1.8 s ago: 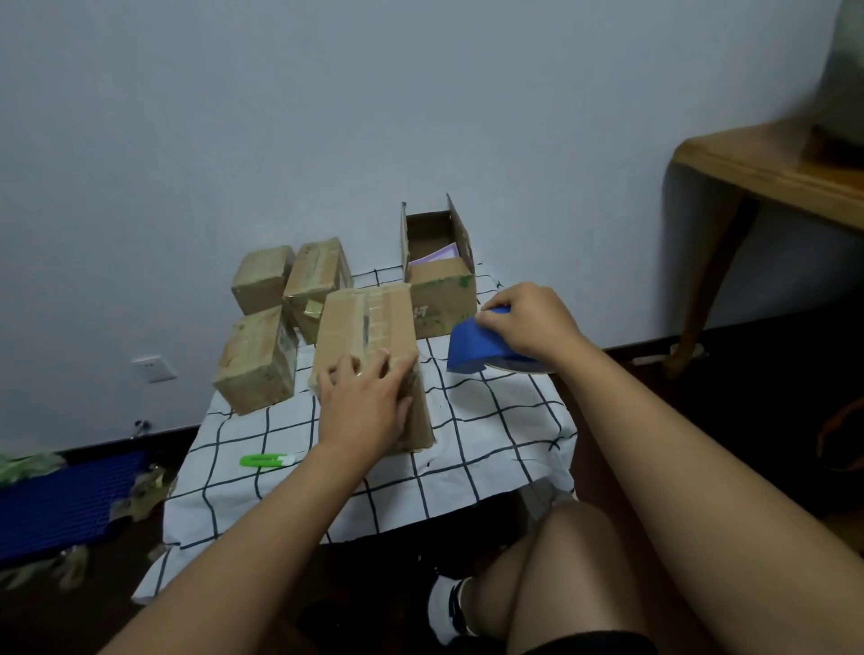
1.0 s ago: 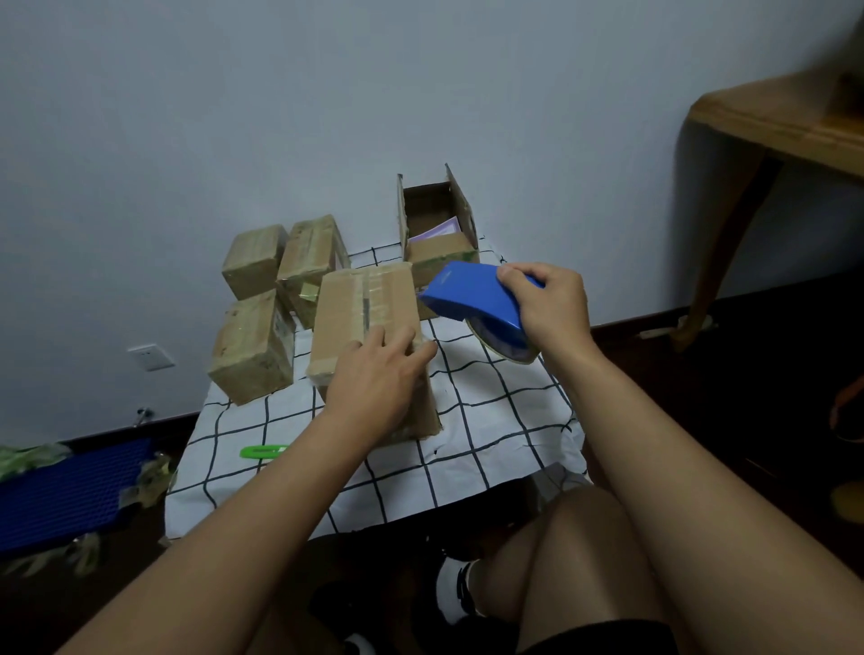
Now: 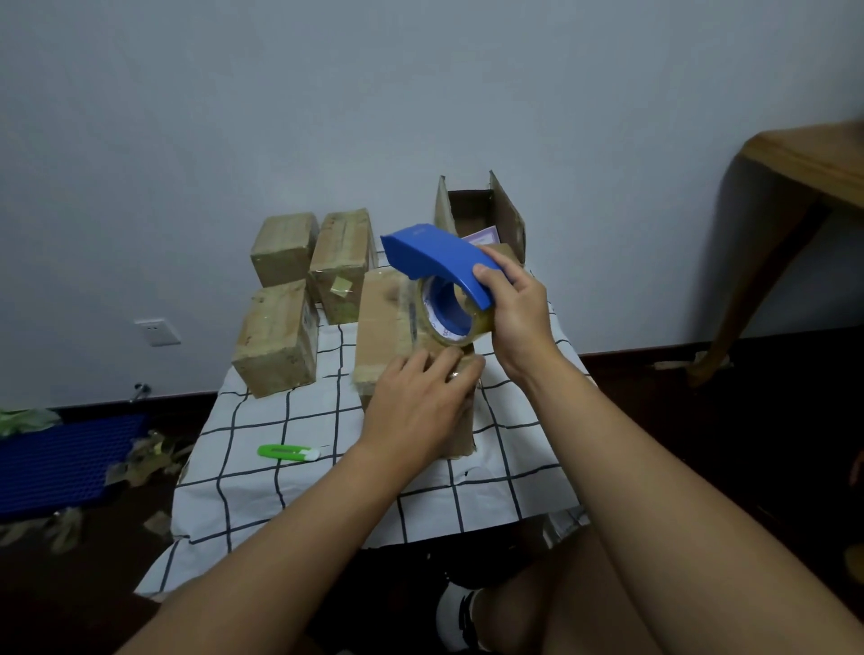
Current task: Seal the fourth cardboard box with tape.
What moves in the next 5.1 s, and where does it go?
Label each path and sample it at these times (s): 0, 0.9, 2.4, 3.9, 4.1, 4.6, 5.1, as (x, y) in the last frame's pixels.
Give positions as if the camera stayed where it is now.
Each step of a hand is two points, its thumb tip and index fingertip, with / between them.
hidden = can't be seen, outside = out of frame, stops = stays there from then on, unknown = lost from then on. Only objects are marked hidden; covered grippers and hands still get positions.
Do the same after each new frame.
blue tape dispenser: (443, 273) (440, 277) (443, 279) (441, 278) (425, 279) (409, 286) (410, 286)
left hand: (462, 391)/(473, 357) (462, 374)/(445, 376) (476, 384)/(446, 383) (434, 389)/(416, 371) (404, 377)/(405, 357) (388, 378)/(383, 378) (392, 386)/(380, 374)
right hand: (476, 272)/(472, 255) (470, 275)/(469, 256) (470, 279)/(474, 259) (465, 277)/(470, 258) (452, 272)/(456, 257) (433, 278)/(444, 259) (431, 279)/(442, 260)

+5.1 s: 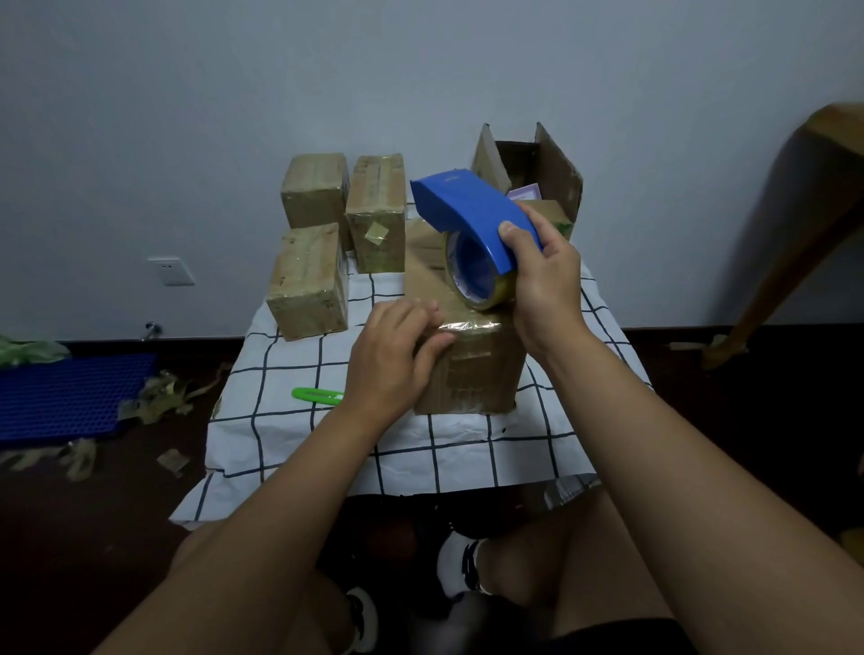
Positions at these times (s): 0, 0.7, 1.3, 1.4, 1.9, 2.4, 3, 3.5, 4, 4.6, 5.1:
blue tape dispenser: (475, 230) (475, 231) (472, 232) (473, 230) (473, 230) (473, 231) (474, 233) (473, 228) (575, 190) (588, 178) (578, 202)
large taped cardboard box: (463, 320) (463, 320) (463, 320) (463, 320) (463, 320) (463, 320) (463, 320) (463, 320) (462, 298) (471, 342) (467, 322)
left hand: (447, 334)/(433, 321) (418, 324)/(421, 301) (423, 337)/(421, 314) (423, 335)/(421, 313) (434, 371)/(411, 337) (434, 367)/(406, 327) (429, 346)/(402, 304) (440, 351)/(409, 314) (542, 324)/(488, 290) (489, 325)/(471, 299) (463, 352)/(467, 303)
right hand: (502, 222)/(512, 204) (503, 225)/(511, 207) (501, 225)/(508, 205) (500, 225)/(507, 203) (502, 228)/(509, 209) (501, 227)/(506, 208) (503, 227)/(510, 207) (497, 221)/(502, 204) (612, 194)/(619, 174) (630, 187)/(631, 166) (618, 206)/(623, 188)

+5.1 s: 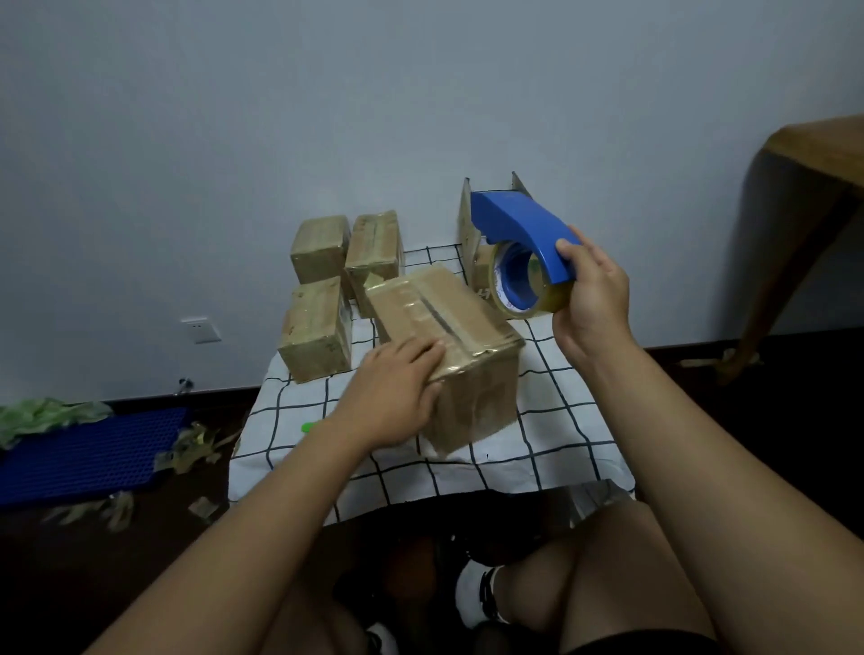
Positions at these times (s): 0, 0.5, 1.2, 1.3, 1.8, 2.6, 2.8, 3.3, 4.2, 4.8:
blue tape dispenser: (522, 246) (468, 264) (481, 302) (480, 306) (471, 329) (550, 332) (550, 319) (546, 311) (546, 304) (543, 311)
large taped cardboard box: (445, 354) (428, 349) (421, 342) stops
left hand: (439, 380)/(442, 337) (405, 362)/(415, 330) (355, 284)/(413, 347) (381, 291)/(423, 344) (381, 326)/(380, 335) (348, 325)/(347, 350) (358, 326)/(359, 348) (361, 331)/(359, 351) (369, 337)/(367, 347) (370, 343)/(364, 353)
right hand: (554, 246)/(558, 231) (500, 265)/(498, 246) (519, 292)/(496, 279) (519, 294)/(496, 280) (514, 308)/(490, 293) (570, 296)/(556, 289) (561, 279)/(547, 278) (546, 267)/(530, 270) (536, 262)/(525, 271) (537, 271)/(524, 278)

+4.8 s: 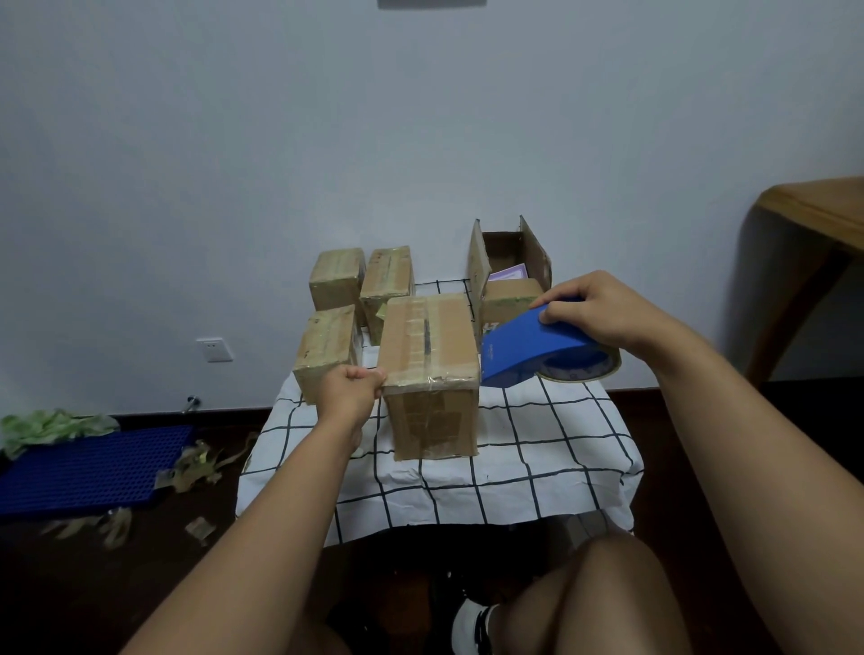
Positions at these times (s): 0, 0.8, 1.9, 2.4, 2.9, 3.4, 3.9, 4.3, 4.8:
blue tape dispenser: (544, 347) (545, 357) (564, 360) (526, 365) (564, 390) (526, 353) (514, 314) (451, 315) (412, 319)
left hand: (382, 369)/(376, 378) (457, 397)/(457, 366) (471, 393)/(469, 367) (463, 401)/(469, 374) (466, 394)/(472, 366) (457, 415)/(480, 391) (464, 407)/(476, 371) (442, 408)/(434, 369) (406, 408)/(400, 374)
right hand: (539, 310)/(527, 316) (544, 318)/(531, 324) (578, 327)/(561, 328) (514, 326)/(509, 337) (533, 350)/(546, 349) (545, 333)/(540, 321) (543, 293)/(532, 289) (485, 296)/(479, 292) (445, 298)/(437, 296)

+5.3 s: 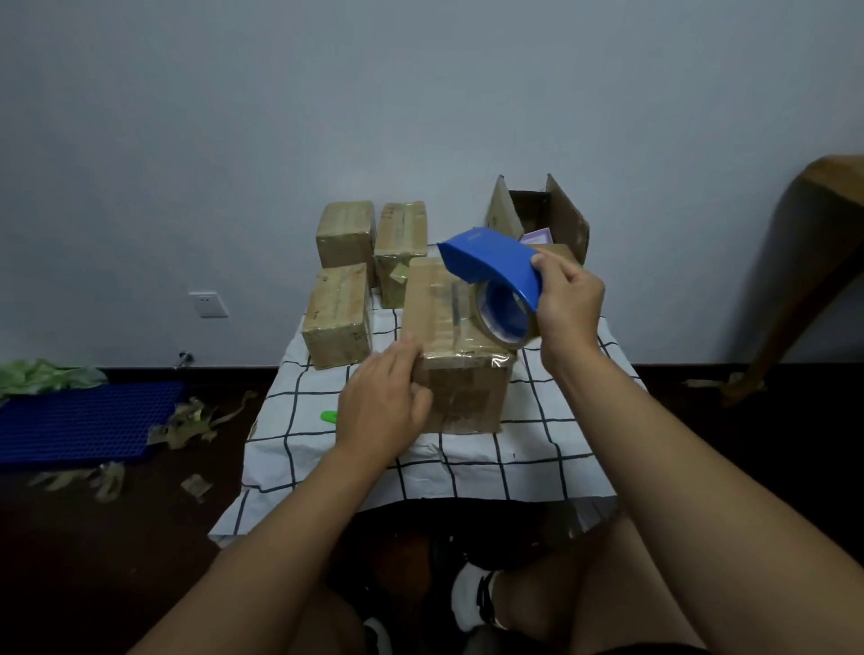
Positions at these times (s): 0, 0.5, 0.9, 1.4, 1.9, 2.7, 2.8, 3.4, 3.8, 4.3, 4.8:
blue tape dispenser: (493, 277) (466, 284) (467, 284) (467, 284) (465, 285) (466, 284) (467, 283) (467, 286) (473, 281) (510, 268) (499, 278)
left hand: (414, 390)/(416, 350) (410, 354)/(419, 340) (419, 350)/(416, 354) (424, 360)/(410, 360) (419, 362)/(411, 360) (428, 392)/(403, 363) (429, 386)/(403, 360) (428, 378)/(400, 355) (446, 364)/(416, 334) (459, 357)/(438, 356) (497, 351)/(483, 349)
right hand: (533, 258)/(521, 257) (506, 262)/(496, 257) (507, 262)/(494, 259) (506, 263)/(494, 262) (504, 263)/(492, 262) (501, 263)/(490, 279) (503, 264)/(490, 279) (503, 266)/(491, 280) (510, 261)/(500, 272) (550, 256)/(542, 258) (540, 263)/(527, 262)

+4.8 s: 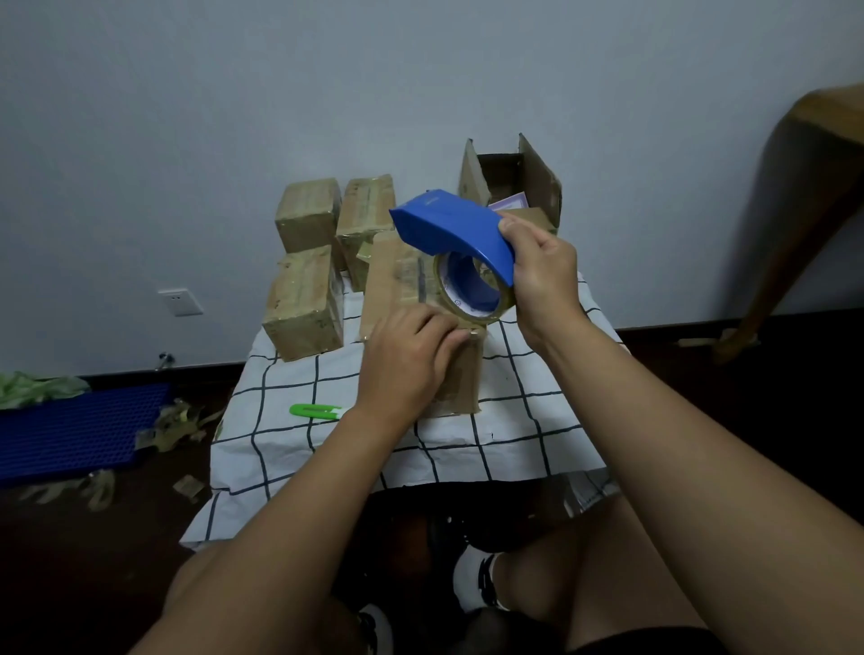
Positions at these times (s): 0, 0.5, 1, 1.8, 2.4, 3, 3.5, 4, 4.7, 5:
blue tape dispenser: (459, 247) (472, 244) (526, 243) (533, 254) (536, 251) (518, 249) (540, 231) (514, 227) (462, 247) (455, 250)
left hand: (460, 327)/(447, 326) (454, 336)/(447, 335) (478, 341)/(493, 315) (490, 348)/(489, 338) (488, 332)/(478, 307) (479, 335)/(480, 316) (484, 335)/(486, 322) (472, 344)/(461, 311) (407, 332)/(399, 319) (418, 335)/(409, 323)
right hand: (501, 227)/(489, 227) (515, 228)/(502, 228) (571, 237)/(561, 241) (574, 247)/(567, 249) (578, 246)/(570, 248) (561, 244)/(553, 246) (586, 223)/(575, 228) (565, 212)/(555, 214) (507, 230)/(497, 224) (503, 228)/(494, 223)

